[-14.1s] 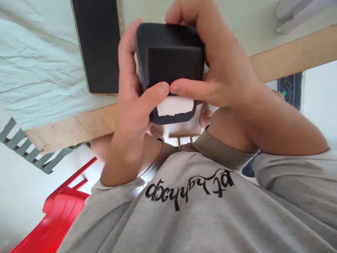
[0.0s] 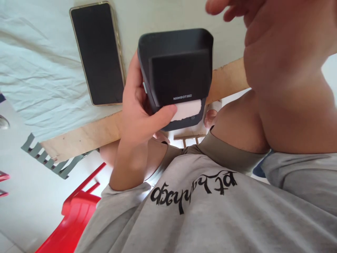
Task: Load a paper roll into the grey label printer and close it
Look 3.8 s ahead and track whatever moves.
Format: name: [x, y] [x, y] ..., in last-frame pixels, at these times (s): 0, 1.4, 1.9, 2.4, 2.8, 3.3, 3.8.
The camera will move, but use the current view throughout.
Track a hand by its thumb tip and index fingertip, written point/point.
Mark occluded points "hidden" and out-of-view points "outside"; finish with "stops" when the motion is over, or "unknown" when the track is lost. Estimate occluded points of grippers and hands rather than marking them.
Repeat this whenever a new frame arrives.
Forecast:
white paper roll: [187, 110] [182, 115] [184, 96] [180, 84] [183, 88] [215, 67] [249, 43]
left hand: [172, 117]/[150, 64] [132, 80]/[144, 46] [148, 78]/[152, 46] [158, 82]/[154, 47] [156, 81]/[162, 56] [155, 74]/[159, 50] [162, 70]/[168, 45]

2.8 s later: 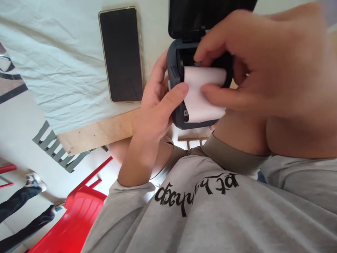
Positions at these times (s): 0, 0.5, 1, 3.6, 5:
grey label printer: [197, 81] [199, 78] [203, 75] [197, 83] [202, 78]
white paper roll: [204, 88] [237, 69] [272, 48] hidden [257, 46]
white paper roll: hidden hidden hidden [212, 66] [213, 106]
left hand: [184, 79]/[190, 57] [184, 73]/[186, 51] [189, 70]/[195, 46] [183, 78]/[186, 55] [206, 113]/[183, 39]

